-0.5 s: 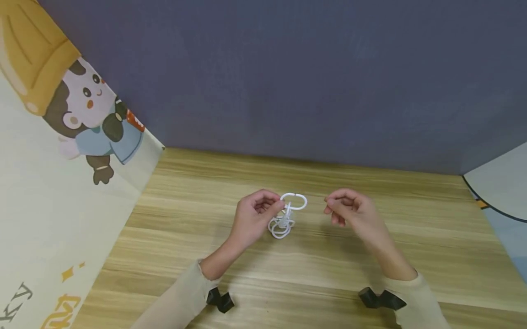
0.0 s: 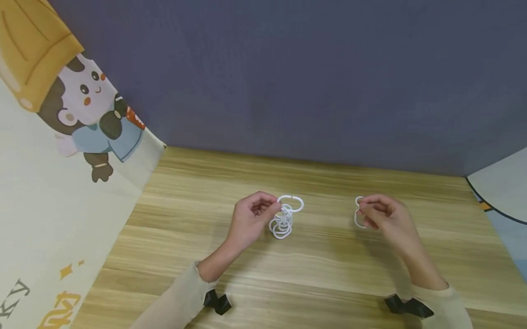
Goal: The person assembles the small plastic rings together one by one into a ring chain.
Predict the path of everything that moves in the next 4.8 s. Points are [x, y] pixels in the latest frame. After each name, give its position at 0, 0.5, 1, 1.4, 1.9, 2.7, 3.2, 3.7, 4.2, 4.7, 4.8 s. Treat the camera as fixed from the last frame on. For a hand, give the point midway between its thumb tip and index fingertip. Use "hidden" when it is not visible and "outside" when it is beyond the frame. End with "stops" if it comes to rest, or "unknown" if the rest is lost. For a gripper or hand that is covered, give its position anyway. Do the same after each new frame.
white plastic ring chain: [284, 218] [293, 219] [295, 218] [290, 226] [287, 231] [277, 243] [281, 230] [279, 240] [279, 243] [284, 238] [284, 239]
white plastic C-ring: [362, 203] [362, 203] [370, 202] [371, 212] [372, 218] [366, 230] [349, 214] [337, 228] [321, 234] [315, 229] [314, 230]
left hand: [282, 206] [291, 208] [294, 208] [290, 215] [285, 219] [278, 233] [281, 221] [282, 232] [283, 237] [289, 234] [289, 235]
right hand: [363, 205] [381, 203] [383, 199] [380, 210] [383, 216] [375, 231] [359, 218] [350, 237] [332, 243] [327, 239] [325, 239]

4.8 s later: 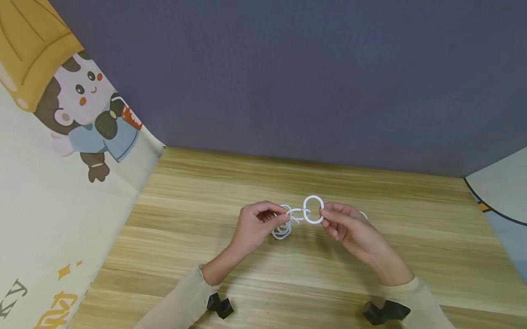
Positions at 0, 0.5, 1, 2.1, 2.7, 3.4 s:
white plastic ring chain: [285, 222] [284, 225] [286, 223] [293, 214] [301, 215] [304, 212]
white plastic C-ring: [313, 209] [309, 214] [309, 214] [321, 199] [323, 197] [317, 198]
left hand: [290, 217] [288, 219] [289, 217] [295, 211] [298, 212] [310, 203]

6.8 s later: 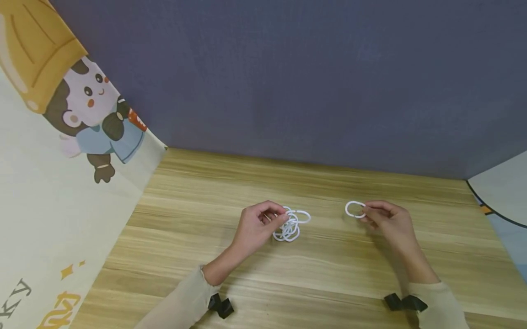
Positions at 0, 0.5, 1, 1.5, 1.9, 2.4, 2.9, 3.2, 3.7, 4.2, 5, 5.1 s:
white plastic ring chain: hidden [288, 233] [292, 229] [292, 233] [293, 232] [292, 231] [296, 228] [297, 228] [303, 230] [306, 229] stops
white plastic C-ring: hidden [298, 223] [302, 219] [304, 225] [305, 224] [303, 224] [305, 222] [302, 223] [316, 232] [324, 231] [331, 231] [331, 231]
white plastic C-ring: [356, 209] [347, 216] [344, 211] [331, 217] [320, 218] [312, 220] [321, 217] [324, 225] [328, 225] [340, 219] [346, 222] [346, 222]
right hand: [367, 209] [359, 223] [354, 223] [342, 231] [330, 231] [321, 232] [331, 226] [334, 223] [339, 221] [351, 217] [358, 219] [358, 219]

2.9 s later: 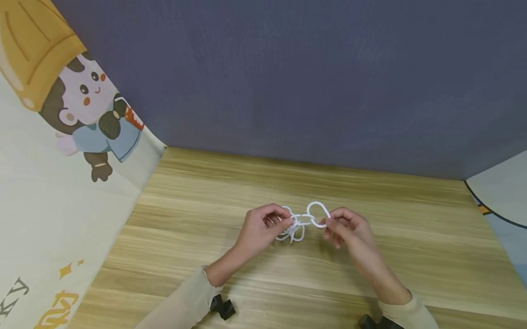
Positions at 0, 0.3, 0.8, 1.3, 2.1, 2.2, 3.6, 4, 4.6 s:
white plastic ring chain: [294, 226] [295, 225] [300, 228] [303, 227] [304, 229] [305, 229] [308, 227] [305, 227] [304, 215]
white plastic C-ring: [302, 219] [300, 221] [313, 230] [321, 228] [328, 229] [328, 229] [347, 223] [351, 225] [356, 216]
white plastic C-ring: [319, 215] [321, 223] [325, 222] [337, 217] [343, 219] [343, 220] [362, 216] [368, 219] [375, 215]
left hand: [295, 221] [292, 220] [294, 225] [279, 209] [278, 211] [278, 212] [256, 210] [244, 210] [230, 205]
right hand: [328, 223] [331, 220] [336, 218] [348, 214] [355, 216] [355, 217] [373, 212] [378, 213] [384, 213]

